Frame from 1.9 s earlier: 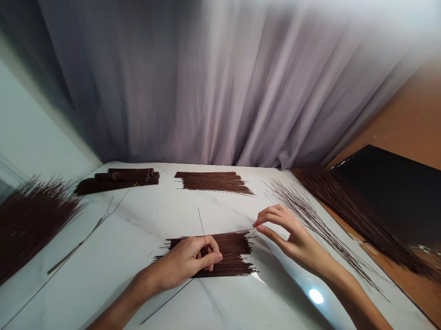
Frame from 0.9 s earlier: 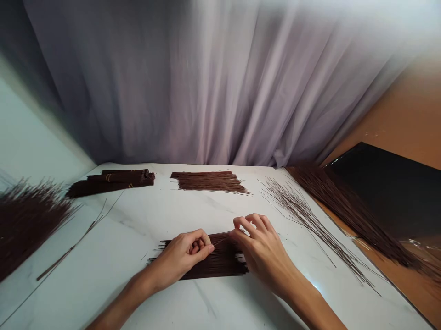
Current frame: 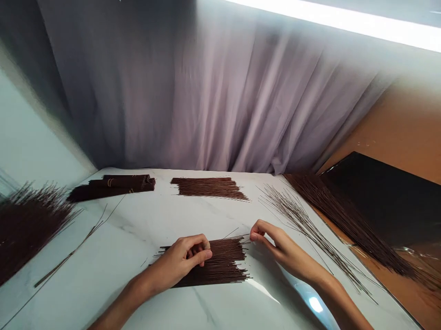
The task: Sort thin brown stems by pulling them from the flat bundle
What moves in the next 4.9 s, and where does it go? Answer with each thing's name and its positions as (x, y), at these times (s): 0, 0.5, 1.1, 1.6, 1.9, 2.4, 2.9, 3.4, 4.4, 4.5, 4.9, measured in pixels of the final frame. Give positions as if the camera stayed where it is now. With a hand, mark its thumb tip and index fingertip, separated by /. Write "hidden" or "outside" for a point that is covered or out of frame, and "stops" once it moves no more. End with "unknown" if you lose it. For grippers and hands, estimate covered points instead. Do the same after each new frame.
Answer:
thin brown stems: (215, 243) (213, 245) (204, 234) (215, 236) (290, 215) hidden hidden hidden hidden hidden hidden
left hand: (213, 250)/(207, 261) (212, 250)/(206, 263) (202, 230)/(205, 242) (210, 236)/(216, 241) (204, 243)/(210, 246) (203, 241)/(206, 251) (207, 243)/(209, 251) (211, 247)/(213, 250) (212, 249)/(213, 250) (212, 248)/(214, 251) (211, 249)/(217, 254)
right hand: (254, 232)/(256, 243) (254, 229)/(255, 241) (200, 267)/(201, 271) (209, 261)/(207, 273) (285, 213)/(282, 214) (299, 216)/(301, 211) (239, 245)/(232, 236) (237, 241)/(237, 249) (232, 245)/(233, 253) (231, 244)/(233, 251) (238, 235)/(239, 244)

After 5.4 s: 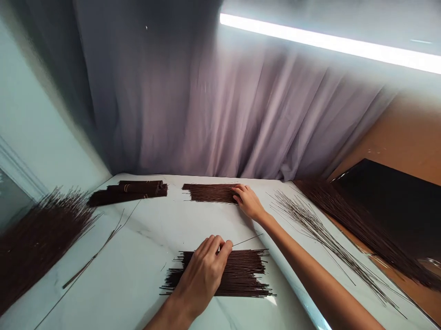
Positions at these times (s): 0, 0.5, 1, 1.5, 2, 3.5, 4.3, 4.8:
thin brown stem: (233, 246) (231, 246) (226, 244) (220, 237) (218, 235) (220, 233) (240, 251) (236, 258)
thin brown stem: hidden hidden hidden (230, 203) (224, 225) (213, 231) (235, 250) (226, 244)
left hand: (223, 249)/(232, 253) (228, 249)/(235, 245) (221, 246)/(228, 252) (220, 238)/(225, 251) (222, 231)/(226, 241) (221, 229)/(224, 246) (246, 264)/(240, 288) (242, 259)/(237, 279)
right hand: (231, 197)/(231, 190) (231, 199)/(231, 192) (234, 199)/(234, 192) (260, 203)/(253, 203) (250, 247)/(248, 249) (247, 256)/(244, 259) (243, 233)/(240, 242) (241, 244)/(243, 257)

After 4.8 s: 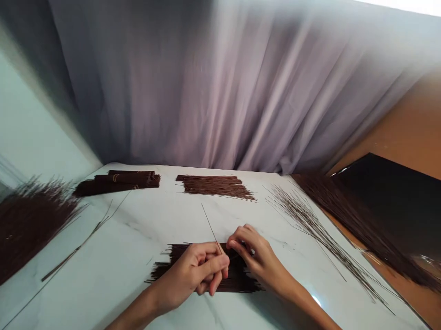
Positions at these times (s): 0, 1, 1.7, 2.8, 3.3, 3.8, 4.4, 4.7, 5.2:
thin brown stem: (226, 255) hidden (223, 247) (211, 242) (216, 252) (221, 252) (227, 252) stops
thin brown stem: (216, 240) (233, 262) (213, 235) (201, 230) (206, 239) (222, 244) hidden hidden hidden
left hand: (232, 256)/(226, 277) (238, 279)/(228, 308) (223, 237)/(221, 262) (220, 240)/(215, 250) (224, 250)/(216, 259) (232, 269)/(231, 277) (232, 261)/(223, 270) (228, 258)/(221, 268) (227, 258)/(218, 269)
right hand: (233, 240)/(234, 253) (252, 255)/(243, 261) (240, 251)/(241, 265) (260, 237)/(256, 247) (265, 231)/(262, 239) (242, 259)/(220, 242) (258, 241)/(247, 224) (266, 238)/(268, 252) (276, 227)/(269, 231)

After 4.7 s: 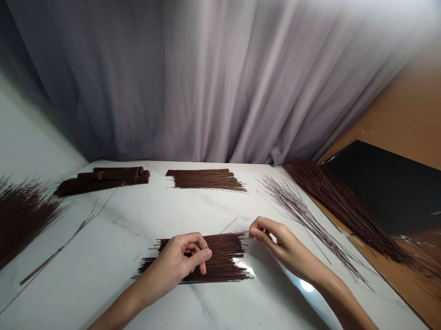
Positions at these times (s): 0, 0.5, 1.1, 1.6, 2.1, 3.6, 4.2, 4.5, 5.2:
thin brown stem: (212, 241) (213, 242) (205, 228) hidden hidden hidden hidden hidden hidden
thin brown stem: hidden hidden hidden hidden hidden (192, 220) (198, 226) stops
thin brown stem: hidden hidden hidden hidden hidden (206, 186) (192, 215) (191, 218) (189, 220)
left hand: (214, 249)/(207, 260) (213, 250)/(204, 261) (204, 226)/(203, 233) (201, 236)/(202, 242) (212, 260)/(206, 260) (191, 221)/(195, 227) (200, 222)/(199, 231) (200, 224)/(199, 235) (198, 223)/(200, 235)
right hand: (252, 228)/(255, 241) (262, 217)/(256, 221) (190, 277)/(189, 259) (281, 214)/(280, 216) (273, 214)/(272, 209) (228, 200)/(225, 199) (221, 243)/(213, 242) (221, 241)/(214, 242) (219, 243)/(214, 246)

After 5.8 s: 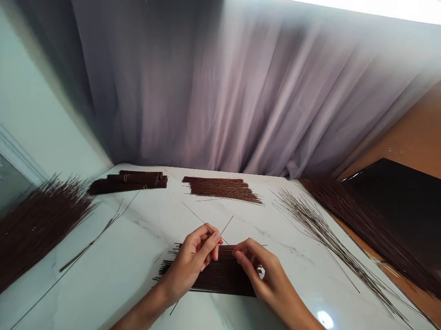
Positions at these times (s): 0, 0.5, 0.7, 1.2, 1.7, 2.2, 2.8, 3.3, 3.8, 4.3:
thin brown stem: (220, 236) (221, 238) (236, 266) (226, 245) (230, 254) (246, 275) (237, 264) (224, 245) (229, 253) (226, 248)
thin brown stem: (207, 225) (208, 225) (225, 245) (214, 231) (217, 236) (228, 253) (219, 243) (211, 233) (206, 243) (207, 236)
left hand: (221, 232)/(221, 246) (221, 234)/(221, 250) (241, 272)/(234, 288) (228, 244)/(224, 261) (232, 246)/(227, 263) (247, 278)/(242, 296) (239, 263)/(237, 285) (224, 241)/(223, 259) (233, 251)/(228, 264) (228, 243)/(226, 255)
right hand: (239, 251)/(237, 263) (238, 252)/(237, 265) (241, 255)/(242, 267) (241, 261)/(243, 273) (263, 262)/(252, 257) (253, 248)/(245, 255) (242, 261)/(238, 267) (250, 267)/(243, 275) (243, 269)/(239, 276) (259, 255)/(256, 261)

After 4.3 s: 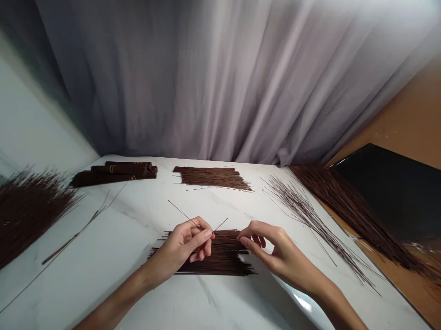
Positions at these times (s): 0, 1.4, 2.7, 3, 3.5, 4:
thin brown stem: (212, 233) (216, 244) hidden (217, 235) (218, 235) (211, 229)
thin brown stem: (193, 223) (203, 230) hidden hidden hidden (208, 226)
left hand: (213, 228)/(212, 240) (221, 243)/(217, 252) (220, 243)/(214, 255) (216, 239)/(211, 251) (216, 238)/(212, 251) (215, 227)/(209, 239)
right hand: (244, 237)/(242, 244) (250, 241)/(252, 251) (239, 236)/(231, 237) (257, 227)/(250, 217) (261, 221)/(262, 232) (256, 213)/(255, 222)

